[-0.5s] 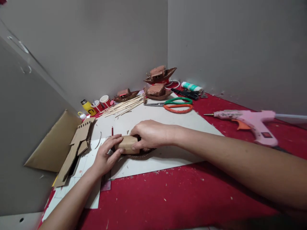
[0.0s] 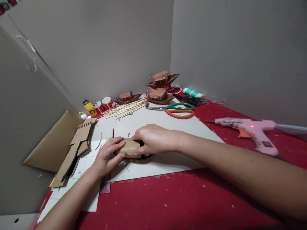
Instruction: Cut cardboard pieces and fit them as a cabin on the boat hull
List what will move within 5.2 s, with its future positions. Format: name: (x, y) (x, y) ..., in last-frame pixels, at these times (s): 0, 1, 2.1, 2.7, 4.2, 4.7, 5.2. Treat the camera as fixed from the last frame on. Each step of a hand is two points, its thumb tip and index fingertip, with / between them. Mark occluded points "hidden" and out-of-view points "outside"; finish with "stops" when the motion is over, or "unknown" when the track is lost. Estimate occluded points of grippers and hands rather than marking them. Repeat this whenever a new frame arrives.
curved cardboard cabin piece: (130, 148) (129, 150) (129, 150) (128, 148) (130, 147) (122, 141) (117, 139)
brown cardboard boat hull: (132, 155) (132, 155) (132, 155) (132, 155) (136, 152) (132, 145) (127, 142)
left hand: (123, 154)/(126, 144) (123, 157)/(126, 145) (122, 156)/(126, 145) (115, 150)/(115, 137) (126, 159)/(125, 149) (120, 154)/(118, 148) (115, 153)/(112, 149)
right hand: (136, 153)/(138, 147) (134, 159)/(136, 148) (135, 161)/(135, 148) (135, 157)/(134, 146) (134, 149)/(127, 135) unknown

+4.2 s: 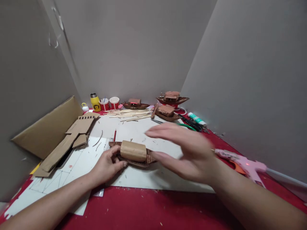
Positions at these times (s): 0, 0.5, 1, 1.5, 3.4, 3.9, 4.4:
curved cardboard cabin piece: (133, 151) (129, 144) (126, 140) (131, 145) (132, 169) (133, 166) (133, 163)
brown cardboard boat hull: (135, 158) (134, 150) (130, 145) (132, 149) (138, 164) (137, 163) (134, 163)
left hand: (127, 163)/(127, 152) (124, 157)/(122, 149) (120, 154)/(118, 149) (122, 159)/(123, 152) (114, 163)/(121, 161) (120, 157)/(122, 162) (120, 155)/(123, 159)

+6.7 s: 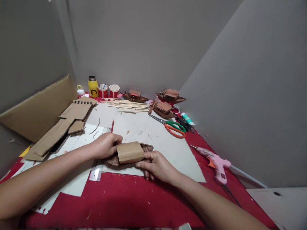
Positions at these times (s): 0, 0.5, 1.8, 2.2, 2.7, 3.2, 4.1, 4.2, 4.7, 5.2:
curved cardboard cabin piece: (130, 153) (129, 151) (120, 120) (121, 120) (133, 132) (144, 138) (139, 148) (138, 149) (136, 154) (136, 159)
brown cardboard boat hull: (128, 158) (129, 155) (126, 153) (126, 153) (126, 153) (126, 153) (124, 156) stops
left hand: (115, 148)/(117, 150) (116, 147)/(116, 148) (123, 132)/(119, 130) (122, 133)/(119, 129) (133, 146)/(131, 140) (129, 149)/(130, 153) (120, 144)/(124, 143) (118, 143)/(123, 144) (117, 145)/(121, 146) (119, 148)/(124, 150)

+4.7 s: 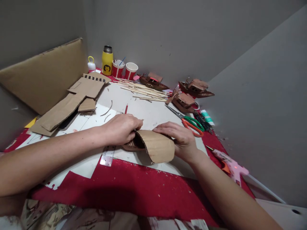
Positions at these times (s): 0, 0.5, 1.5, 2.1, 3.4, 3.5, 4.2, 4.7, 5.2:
curved cardboard cabin piece: (154, 145) (154, 150) (151, 147) (151, 148) (151, 158) (150, 159) (148, 159) stops
brown cardboard boat hull: (137, 144) (138, 145) (145, 151) (146, 152) (149, 156) (148, 157) (140, 158) stops
left hand: (132, 132)/(135, 134) (133, 135)/(138, 138) (135, 137)/(136, 143) (139, 138)/(139, 143) (143, 142)/(148, 145) (140, 140)/(141, 147) (132, 143)/(138, 148) (126, 146)/(130, 149) (125, 147)/(131, 151)
right hand: (159, 135)/(153, 133) (163, 143)/(154, 137) (157, 160)/(155, 165) (155, 162)/(155, 170) (158, 165)/(151, 172) (157, 164)/(151, 173) (156, 167)/(155, 176) (155, 171)/(154, 179) (155, 167)/(152, 175)

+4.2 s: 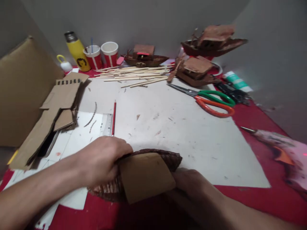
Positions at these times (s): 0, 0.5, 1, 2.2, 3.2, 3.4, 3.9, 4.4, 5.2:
curved cardboard cabin piece: (146, 177) (147, 175) (142, 177) (134, 182) (136, 175) (135, 175) (138, 173) (138, 170) (139, 169)
brown cardboard boat hull: (136, 178) (133, 176) (134, 179) (127, 185) (126, 178) (126, 178) (128, 175) (130, 177) (131, 174)
left hand: (120, 162)/(130, 165) (112, 169)/(120, 170) (113, 168)/(121, 172) (117, 170)/(123, 176) (119, 165)/(122, 171) (116, 168)/(121, 171) (120, 163)/(120, 169) (121, 160)/(124, 165) (118, 161)/(121, 166)
right hand: (160, 186)/(161, 198) (160, 190)/(163, 198) (154, 194)/(154, 202) (154, 195)/(153, 201) (153, 183)/(152, 185) (152, 184)/(149, 184) (157, 186)/(148, 169) (151, 188)/(154, 185) (148, 195)/(149, 186)

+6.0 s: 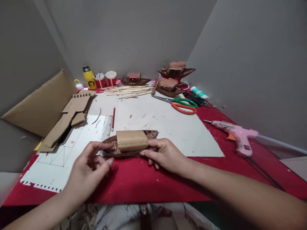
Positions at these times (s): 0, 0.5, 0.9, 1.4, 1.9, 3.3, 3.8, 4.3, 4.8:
left hand: (111, 156)/(107, 148) (126, 157)/(122, 148) (126, 154)/(125, 145) (131, 153)/(128, 144) (132, 151)/(129, 150) (130, 153)/(129, 141) (131, 152)/(128, 139) (132, 152)/(131, 147) (131, 154)/(130, 151)
right hand: (140, 154)/(140, 155) (141, 155)/(135, 153) (141, 153)/(136, 153) (142, 151)/(138, 151) (142, 152)/(137, 151) (141, 152)/(137, 152) (141, 151)/(134, 147) (141, 150)/(134, 148) (145, 150)/(143, 152)

